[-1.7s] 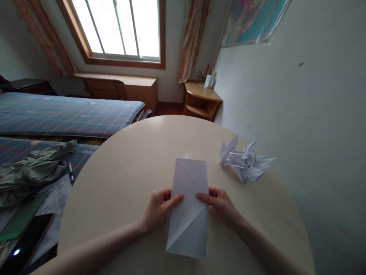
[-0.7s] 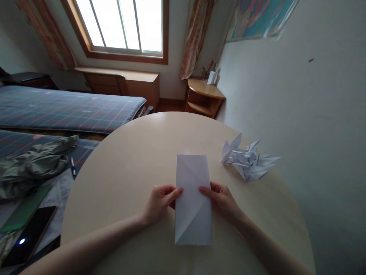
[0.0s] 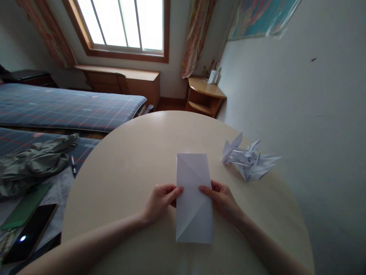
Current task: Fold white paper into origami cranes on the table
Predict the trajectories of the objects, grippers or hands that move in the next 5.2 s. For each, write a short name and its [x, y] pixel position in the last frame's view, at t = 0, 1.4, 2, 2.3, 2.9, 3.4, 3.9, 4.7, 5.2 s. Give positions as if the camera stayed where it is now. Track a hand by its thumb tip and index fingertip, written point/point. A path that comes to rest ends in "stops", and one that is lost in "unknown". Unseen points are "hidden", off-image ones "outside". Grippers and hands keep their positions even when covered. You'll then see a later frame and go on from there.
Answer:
creased white paper sheet: [194, 196] [189, 188] [185, 180] [185, 180] [180, 173] [191, 194] [195, 200] [197, 210] [196, 213]
left hand: [184, 187]/[183, 197] [179, 182]/[179, 190] [174, 176]/[175, 183] [174, 175]/[174, 181] [171, 171]/[171, 174] [183, 187]/[179, 196] [186, 190]/[180, 200] [188, 197]/[179, 206] [189, 199]/[175, 207]
right hand: [201, 188]/[196, 184] [201, 189]/[201, 198] [198, 193]/[195, 201] [197, 192]/[197, 203] [196, 194]/[201, 199] [206, 186]/[206, 191] [205, 188]/[212, 194] [210, 183]/[215, 188] [216, 177]/[219, 184]

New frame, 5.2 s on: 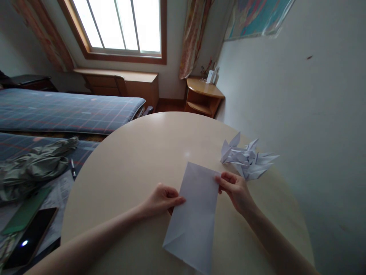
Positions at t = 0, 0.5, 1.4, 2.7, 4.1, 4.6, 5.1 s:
creased white paper sheet: [195, 213] [193, 213] [179, 183] [184, 185] [193, 220] [195, 221] [196, 222]
left hand: [187, 199]/[173, 208] [185, 199]/[172, 207] [174, 177]/[164, 188] [176, 179]/[177, 181] [184, 195]/[180, 198] [185, 197]/[179, 205] [184, 198]/[180, 204]
right hand: [214, 177]/[218, 183] [215, 174]/[215, 182] [180, 224]/[186, 181] [203, 184]/[199, 170] [198, 194]/[202, 202] [200, 194]/[200, 200] [200, 193]/[200, 198]

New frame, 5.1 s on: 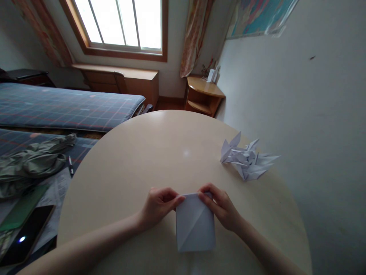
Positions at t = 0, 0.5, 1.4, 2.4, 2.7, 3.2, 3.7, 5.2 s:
creased white paper sheet: [195, 222] [195, 221] [195, 225] [193, 212] [192, 208] [189, 200] [188, 195] [186, 182]
left hand: [183, 198]/[179, 204] [183, 197]/[180, 204] [180, 200]/[179, 207] [180, 189]/[177, 196] [179, 186]/[176, 192] [177, 181]/[175, 185] [175, 177]/[173, 181] [170, 173]/[172, 164]
right hand: [199, 193]/[200, 198] [200, 194]/[200, 199] [204, 190]/[206, 196] [200, 193]/[200, 199] [199, 191]/[195, 198] [198, 191]/[197, 196] [197, 190]/[198, 199] [201, 187]/[198, 169]

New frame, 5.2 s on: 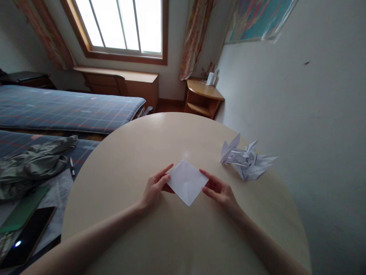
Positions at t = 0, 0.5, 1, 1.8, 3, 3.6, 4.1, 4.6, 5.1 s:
creased white paper sheet: [187, 183] [187, 185] [194, 174] [193, 180] [192, 185] [191, 190] [190, 183] [189, 182] [186, 179]
left hand: [172, 174]/[173, 165] [167, 172]/[176, 169] [174, 177]/[176, 166] [194, 224]/[191, 182] [177, 199]/[192, 191] [167, 178]/[164, 161] [164, 179]/[183, 171] [173, 183]/[178, 178] [167, 170]/[161, 157]
right hand: [202, 188]/[199, 170] [203, 182]/[198, 177] [207, 176]/[205, 181] [201, 180]/[207, 191] [205, 182]/[201, 190] [203, 182]/[201, 176] [203, 180]/[205, 170] [203, 181]/[201, 178] [212, 181]/[204, 179]

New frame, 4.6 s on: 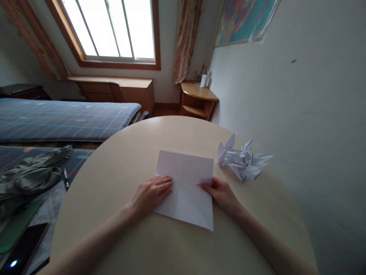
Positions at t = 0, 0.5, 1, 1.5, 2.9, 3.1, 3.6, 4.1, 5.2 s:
creased white paper sheet: [186, 187] [182, 184] [188, 204] [186, 236] [197, 211] [197, 202] [195, 207] [196, 190] [191, 170]
left hand: [170, 190]/[175, 184] [162, 177]/[155, 163] [153, 183]/[162, 187] [183, 210]/[175, 223] [169, 193]/[163, 200] [167, 183]/[167, 186] [172, 192]/[173, 184] [160, 188]/[169, 172] [163, 176]/[163, 178]
right hand: [200, 185]/[198, 182] [209, 185]/[201, 183] [224, 184]/[209, 189] [200, 203]/[194, 192] [215, 181]/[210, 177] [214, 180]/[209, 175] [212, 178]/[207, 172] [212, 177]/[210, 172] [211, 179]/[211, 182]

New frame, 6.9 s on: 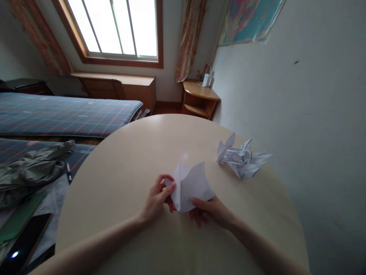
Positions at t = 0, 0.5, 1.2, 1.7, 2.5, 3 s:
creased white paper sheet: [189, 188] [191, 181] [189, 176] [191, 178] [189, 180] [190, 199]
left hand: [176, 183]/[172, 182] [184, 199]/[173, 174] [185, 191]/[180, 202] [186, 195]/[181, 205] [186, 200]/[181, 207] [187, 228]/[194, 226]
right hand: [191, 198]/[192, 216] [192, 201]/[196, 210] [188, 195]/[189, 209] [188, 197]/[190, 207] [189, 200]/[191, 206] [191, 229]/[195, 231]

